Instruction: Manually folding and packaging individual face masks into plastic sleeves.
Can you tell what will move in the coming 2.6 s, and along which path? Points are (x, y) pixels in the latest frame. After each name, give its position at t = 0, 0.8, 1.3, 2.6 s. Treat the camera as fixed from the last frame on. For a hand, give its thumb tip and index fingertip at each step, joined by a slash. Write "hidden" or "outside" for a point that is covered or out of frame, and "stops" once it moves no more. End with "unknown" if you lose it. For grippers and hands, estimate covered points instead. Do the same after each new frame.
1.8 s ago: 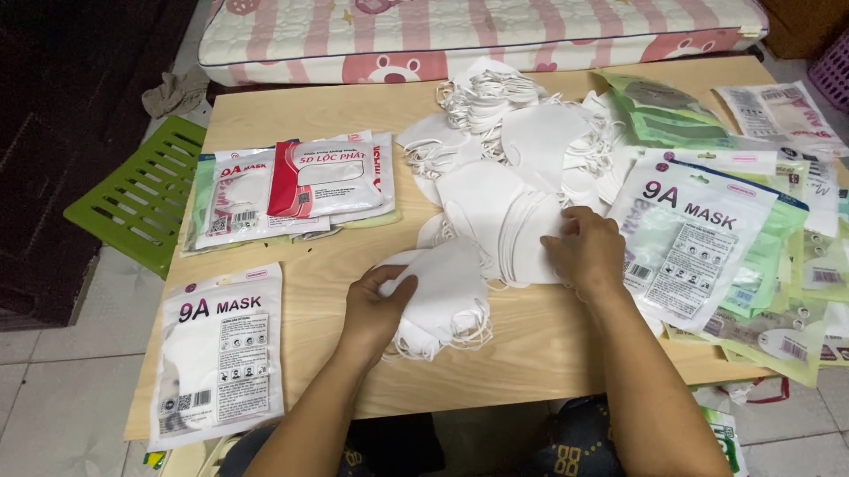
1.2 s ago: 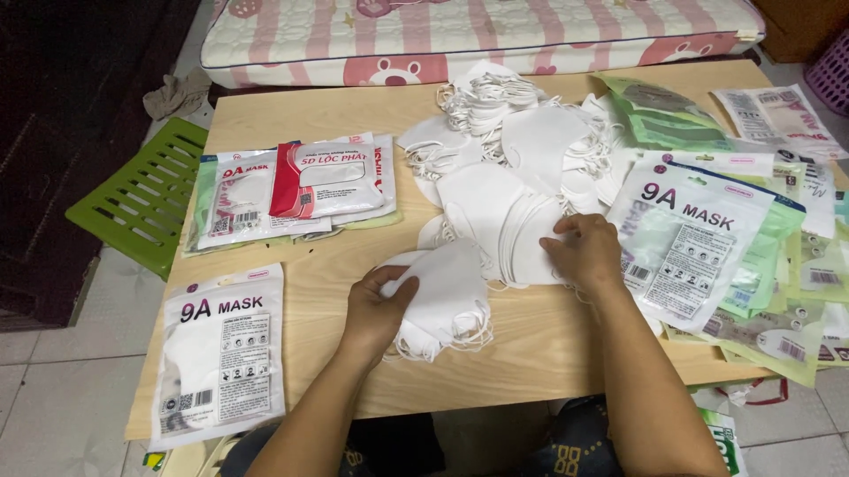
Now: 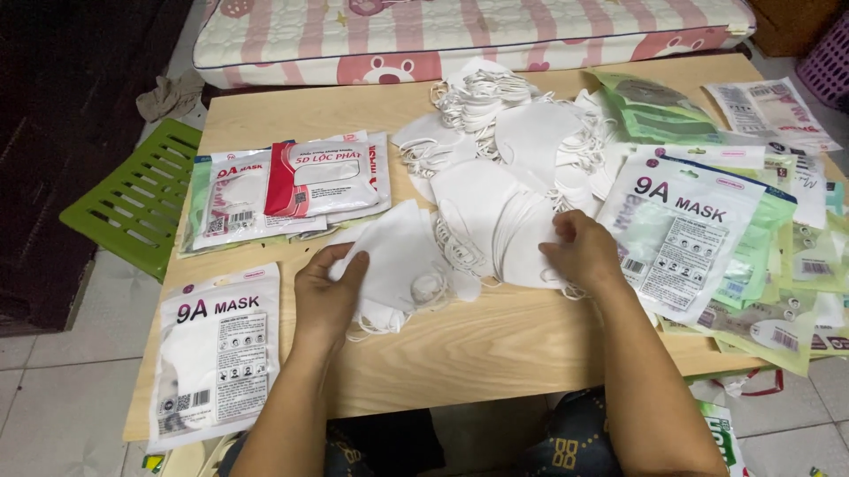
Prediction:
stack of white folded face masks: (395, 265) (410, 274) (414, 278) (439, 297)
left hand: (372, 258)/(369, 249) (386, 265)/(387, 257) (393, 270)/(393, 259) (412, 282)/(412, 270)
right hand: (546, 250)/(558, 226) (536, 239)/(535, 221) (533, 240)/(533, 229) (540, 235)/(554, 225)

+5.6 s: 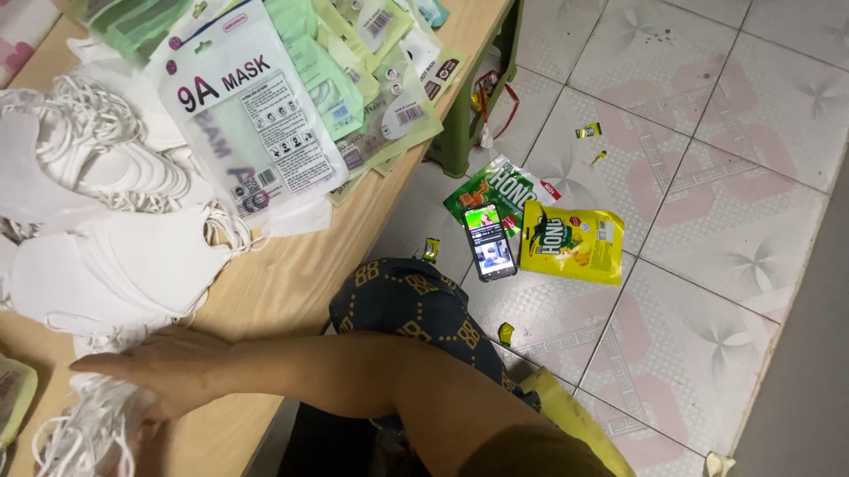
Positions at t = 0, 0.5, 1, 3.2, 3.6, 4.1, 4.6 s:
stack of white folded face masks: (103, 417) (106, 409) (108, 402) (68, 443) (61, 454) (77, 454) (76, 450)
right hand: (152, 414)/(72, 366) (166, 406)/(87, 347) (151, 418)/(73, 342) (102, 402)/(80, 388) (108, 407)/(88, 394) (118, 405)/(95, 393) (115, 409)/(101, 396)

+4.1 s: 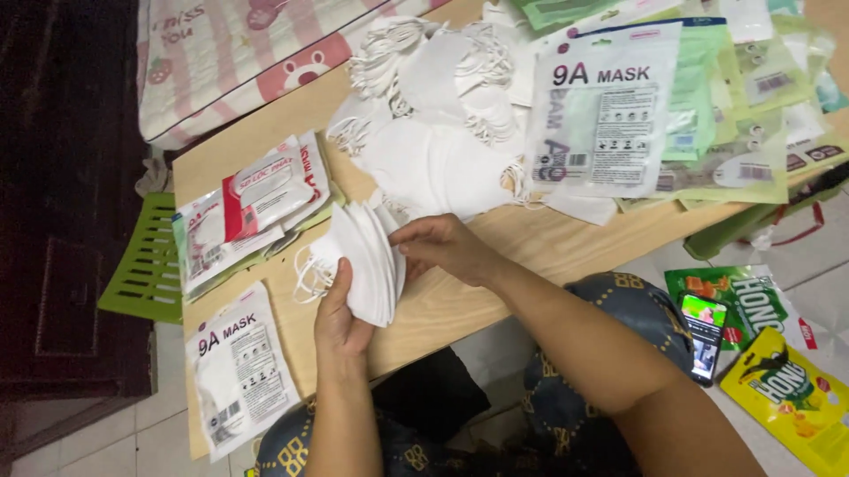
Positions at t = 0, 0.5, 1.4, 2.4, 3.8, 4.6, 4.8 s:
right hand: (399, 250)/(388, 234) (400, 251)/(392, 238) (400, 271)/(388, 241) (398, 271)/(387, 210) (407, 242)/(398, 218) (399, 249)/(390, 224) (398, 251)/(388, 222)

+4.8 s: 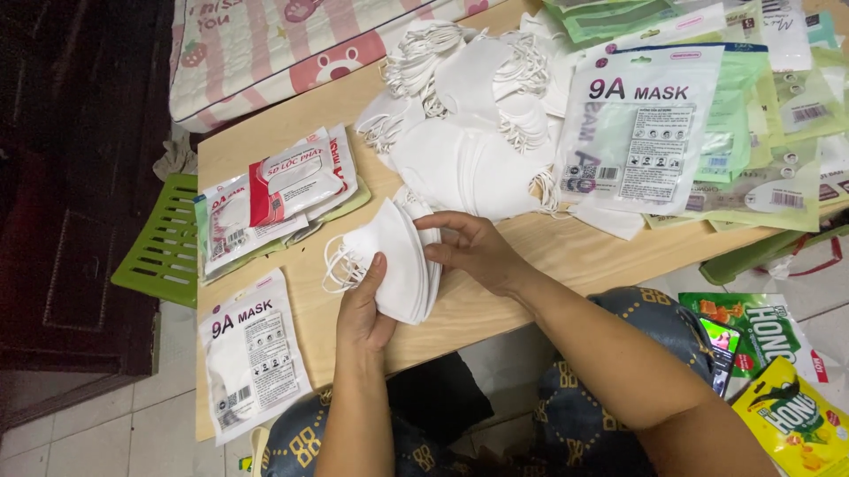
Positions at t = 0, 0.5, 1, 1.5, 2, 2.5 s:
right hand: (426, 249)/(416, 220) (426, 256)/(417, 223) (428, 247)/(415, 227) (432, 246)/(417, 223) (428, 263)/(417, 227) (428, 261)/(427, 187)

